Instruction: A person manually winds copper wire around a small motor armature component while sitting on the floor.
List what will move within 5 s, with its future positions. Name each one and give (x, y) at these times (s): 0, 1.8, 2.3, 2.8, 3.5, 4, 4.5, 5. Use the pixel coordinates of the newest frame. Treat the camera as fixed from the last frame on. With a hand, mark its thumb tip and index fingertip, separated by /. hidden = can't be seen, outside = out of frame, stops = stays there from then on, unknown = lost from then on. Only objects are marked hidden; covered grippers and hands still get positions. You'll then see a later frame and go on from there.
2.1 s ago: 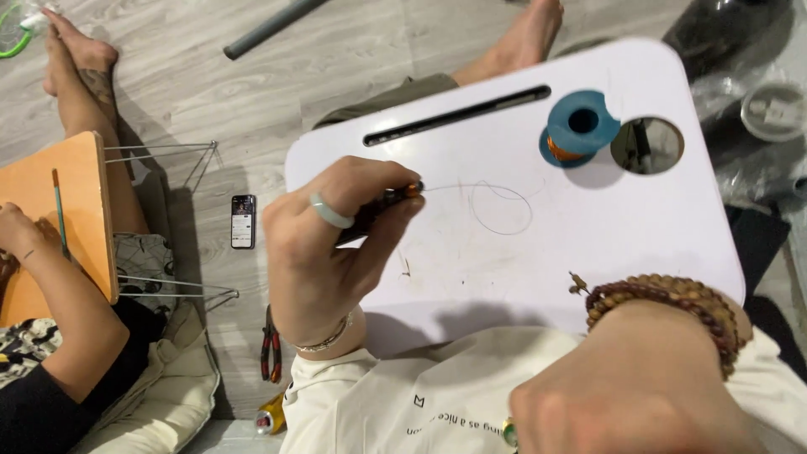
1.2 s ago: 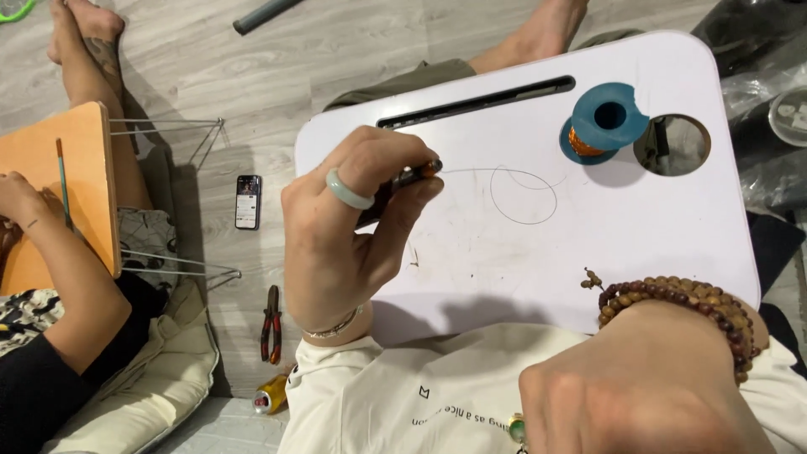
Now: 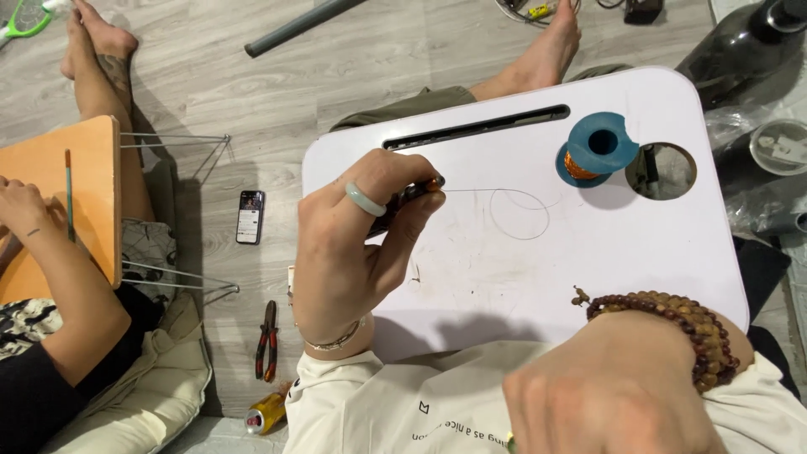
small dark armature with copper coil: (414, 192) (393, 202) (373, 205) (390, 204) (420, 205) (428, 211) (418, 237) (412, 211)
thin copper wire strand: (509, 202) (472, 215) (462, 217) (429, 187) (462, 205) (470, 213) (458, 242) (445, 214)
left hand: (441, 196)/(435, 183) (415, 207)/(408, 190) (399, 208)/(392, 191) (411, 210)/(403, 188) (442, 224)/(435, 201) (447, 225)/(442, 209) (425, 253)/(433, 244) (422, 224)/(424, 233)

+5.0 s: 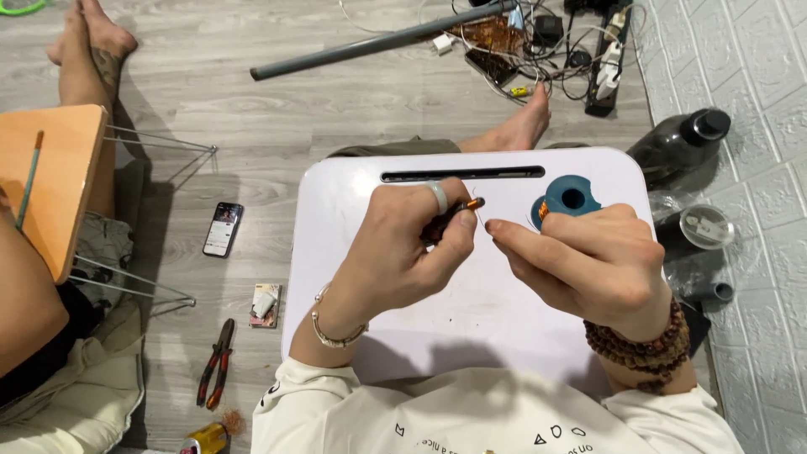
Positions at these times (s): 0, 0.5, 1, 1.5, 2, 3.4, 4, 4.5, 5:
small dark armature with copper coil: (459, 209) (472, 210) (467, 199) (470, 196) (472, 203) (485, 199) (510, 253) (478, 241) (482, 230)
thin copper wire strand: (482, 219) (491, 219) (500, 205) (495, 206) (492, 208) (496, 214) (519, 237) (498, 226) (496, 239)
left hand: (468, 222)/(465, 232) (472, 218)/(482, 219) (471, 211)/(480, 216) (475, 212)/(486, 199) (475, 212)/(480, 201) (485, 211)/(489, 189) (501, 254)/(495, 245) (474, 252)/(482, 219) (481, 244)/(482, 221)
right hand: (506, 242)/(498, 231) (514, 240)/(506, 229) (522, 218)/(512, 208) (518, 225)/(508, 212) (506, 224)/(499, 213) (517, 225)/(511, 218) (532, 224)/(529, 220) (512, 236)/(507, 222) (520, 250)/(515, 241)

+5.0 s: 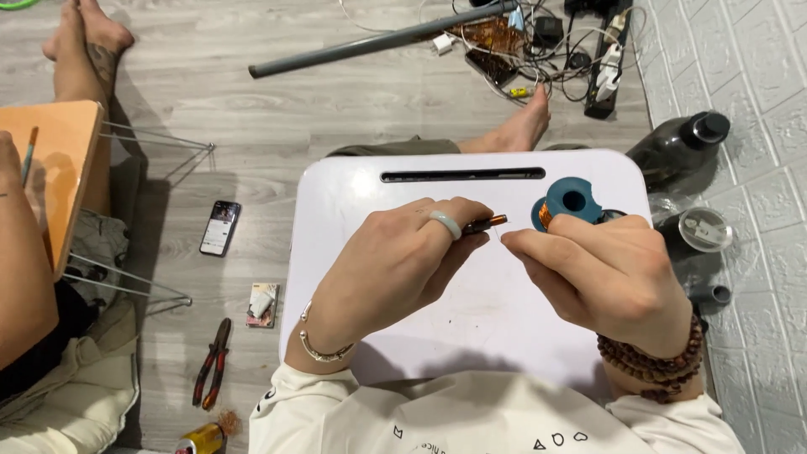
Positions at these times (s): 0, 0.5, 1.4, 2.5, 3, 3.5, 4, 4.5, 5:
small dark armature with copper coil: (483, 224) (511, 263) (482, 225) (470, 245) (477, 231) (494, 263) (467, 231) (475, 225) (493, 251)
thin copper wire strand: (497, 233) (515, 245) (491, 233) (488, 234) (489, 239) (495, 247) (482, 225) (486, 230) (497, 241)
left hand: (482, 238)/(483, 215) (495, 273)/(491, 262) (475, 237)/(471, 222) (463, 255)/(468, 245) (469, 245)/(467, 234) (479, 274)/(480, 264) (460, 247)/(463, 237) (470, 235)/(461, 231) (485, 257)/(461, 262)
right hand: (521, 245)/(516, 236) (532, 247)/(527, 234) (513, 244)/(508, 233) (502, 252)/(493, 246) (508, 247)/(508, 247) (515, 247)/(508, 236) (492, 244)/(489, 238) (504, 237)/(501, 234) (515, 244)/(509, 232)

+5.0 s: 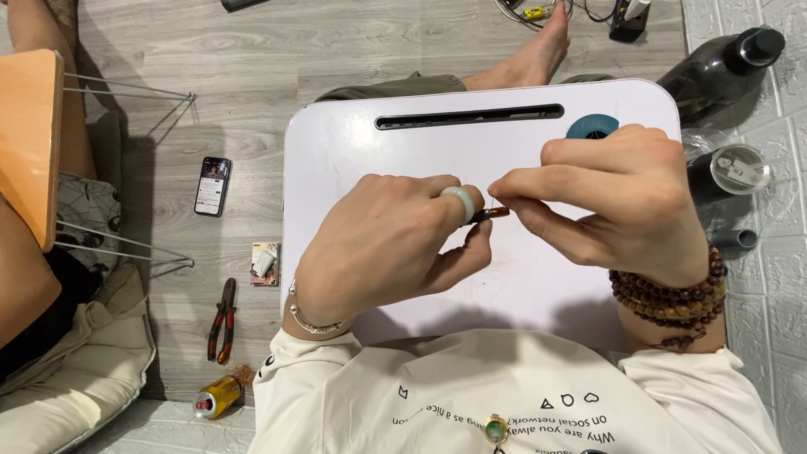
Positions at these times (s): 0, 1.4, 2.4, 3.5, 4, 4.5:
small dark armature with copper coil: (487, 214) (467, 203) (476, 154) (459, 171) (460, 175) (457, 182)
thin copper wire strand: (492, 202) (483, 192) (493, 144) (486, 156) (491, 162) (490, 175)
left hand: (478, 221)/(451, 228) (456, 218)/(459, 213) (474, 169)/(482, 182) (452, 171)/(465, 203) (460, 184)/(470, 206) (468, 203)/(468, 214)
right hand: (513, 204)/(505, 191) (498, 196)/(494, 187) (509, 149)/(511, 138) (500, 153)/(501, 158) (507, 154)/(508, 155) (514, 183)/(517, 174)

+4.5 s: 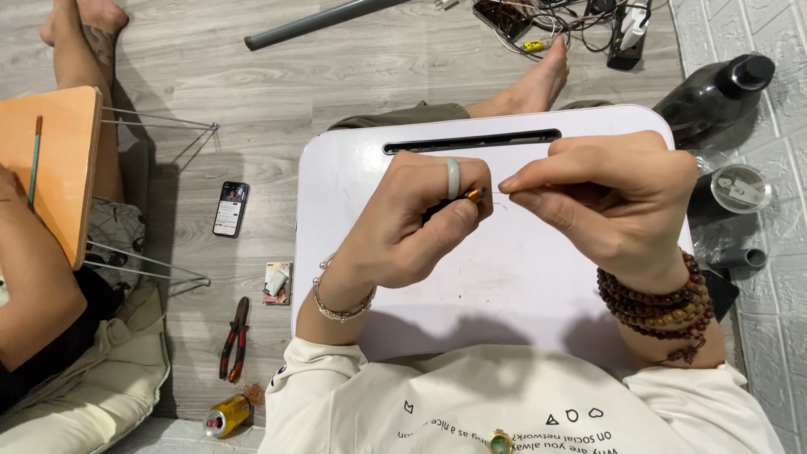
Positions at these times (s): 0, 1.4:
right hand: (519, 199)/(521, 191) (527, 186)/(525, 174)

